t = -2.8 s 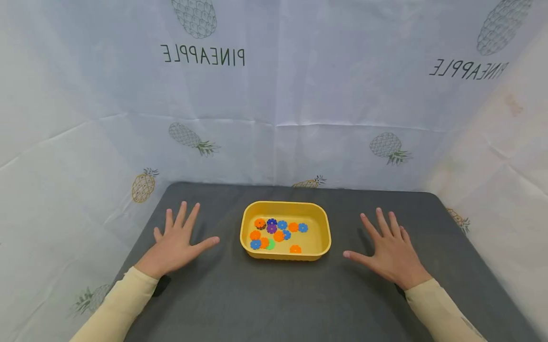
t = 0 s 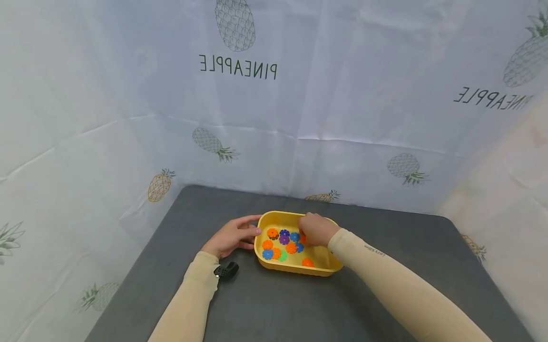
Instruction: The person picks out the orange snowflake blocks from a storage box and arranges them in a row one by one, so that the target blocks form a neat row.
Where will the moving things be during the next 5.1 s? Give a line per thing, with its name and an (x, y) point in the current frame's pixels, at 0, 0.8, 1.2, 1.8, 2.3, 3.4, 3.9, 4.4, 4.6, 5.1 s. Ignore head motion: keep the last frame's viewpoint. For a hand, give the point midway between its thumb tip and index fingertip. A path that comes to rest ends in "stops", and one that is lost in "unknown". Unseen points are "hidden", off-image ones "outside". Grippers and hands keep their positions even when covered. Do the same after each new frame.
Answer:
orange snowflake block: (304, 239) (316, 228) (345, 223) (356, 243) (354, 245) stops
right hand: (304, 244) (315, 232) (345, 226) (356, 245) (354, 247) (353, 242) (320, 238) (302, 257) (304, 262) (303, 265)

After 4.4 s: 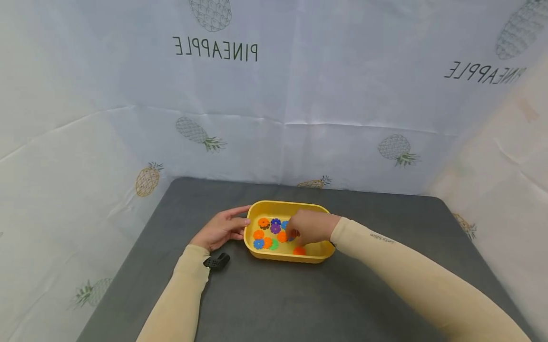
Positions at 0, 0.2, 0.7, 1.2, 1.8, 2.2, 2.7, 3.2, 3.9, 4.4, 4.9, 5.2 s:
orange snowflake block: (300, 251) (300, 251) (297, 250) (295, 247) (295, 232) (309, 216) (337, 218) (358, 228) (359, 232) stops
right hand: (292, 246) (295, 251) (294, 255) (293, 252) (293, 240) (306, 222) (336, 220) (357, 230) (357, 235) stops

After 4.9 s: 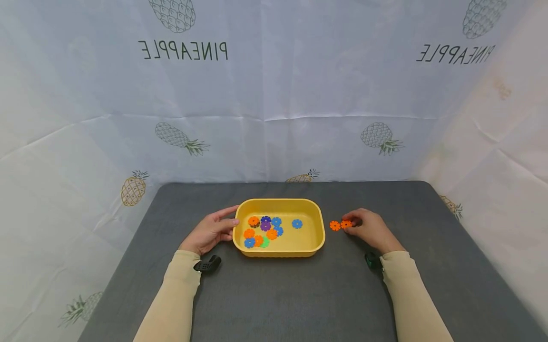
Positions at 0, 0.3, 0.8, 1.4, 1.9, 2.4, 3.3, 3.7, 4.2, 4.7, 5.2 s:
orange snowflake block: (271, 235) (271, 235) (271, 235) (271, 235) (271, 235) (271, 234) (267, 220) (281, 207) (322, 203) (351, 218) (358, 222)
right hand: (345, 227) (345, 226) (342, 220) (286, 208) (267, 236) (267, 239) (263, 226) (278, 211) (321, 206) (350, 221) (357, 224)

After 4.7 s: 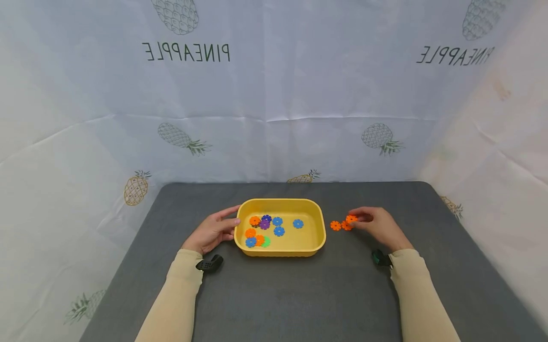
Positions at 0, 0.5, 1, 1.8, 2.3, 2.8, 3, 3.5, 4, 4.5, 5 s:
right hand: (350, 221) (357, 224) (357, 225) (357, 227) (358, 226) (354, 220) (333, 209) (259, 215) (249, 227) stops

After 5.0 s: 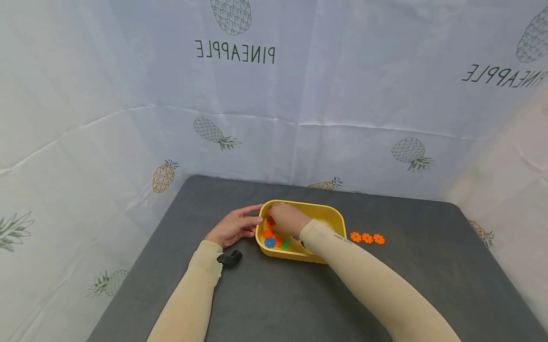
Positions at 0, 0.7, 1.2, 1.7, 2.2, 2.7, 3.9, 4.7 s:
orange snowflake block: (271, 221) (296, 209) (355, 214) (386, 227) (390, 233) (392, 236) hidden (391, 239)
right hand: (269, 228) (295, 211) (355, 217) (388, 230) (392, 237) (394, 240) (369, 223) (275, 227)

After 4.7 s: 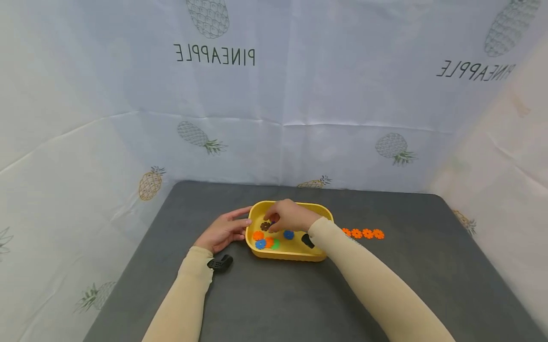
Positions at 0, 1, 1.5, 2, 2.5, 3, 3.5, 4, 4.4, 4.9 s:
orange snowflake block: (259, 236) (259, 232) (259, 232) (259, 231) (263, 221) (288, 206) (345, 210) (379, 224) (388, 229) (391, 230)
right hand: (265, 229) (256, 237) (256, 234) (256, 236) (257, 226) (287, 211) (346, 213) (380, 227) (389, 231) (392, 234)

